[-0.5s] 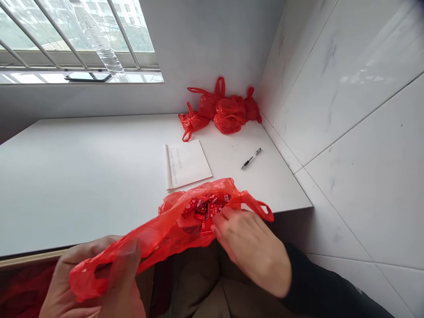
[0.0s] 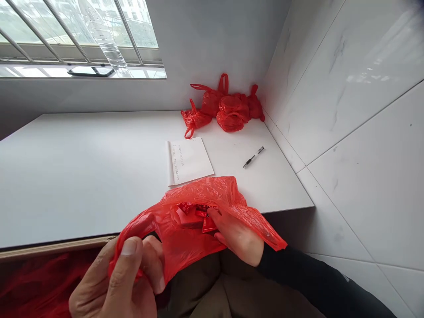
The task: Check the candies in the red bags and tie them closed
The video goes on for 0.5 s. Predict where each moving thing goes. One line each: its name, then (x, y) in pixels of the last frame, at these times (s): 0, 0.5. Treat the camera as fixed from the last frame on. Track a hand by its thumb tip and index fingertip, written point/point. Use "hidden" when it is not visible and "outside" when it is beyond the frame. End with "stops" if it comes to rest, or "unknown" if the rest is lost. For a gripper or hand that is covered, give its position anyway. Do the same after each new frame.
left hand: (139, 238)/(141, 274) (146, 234)/(140, 220)
right hand: (218, 218)/(209, 213) (223, 206)/(222, 206)

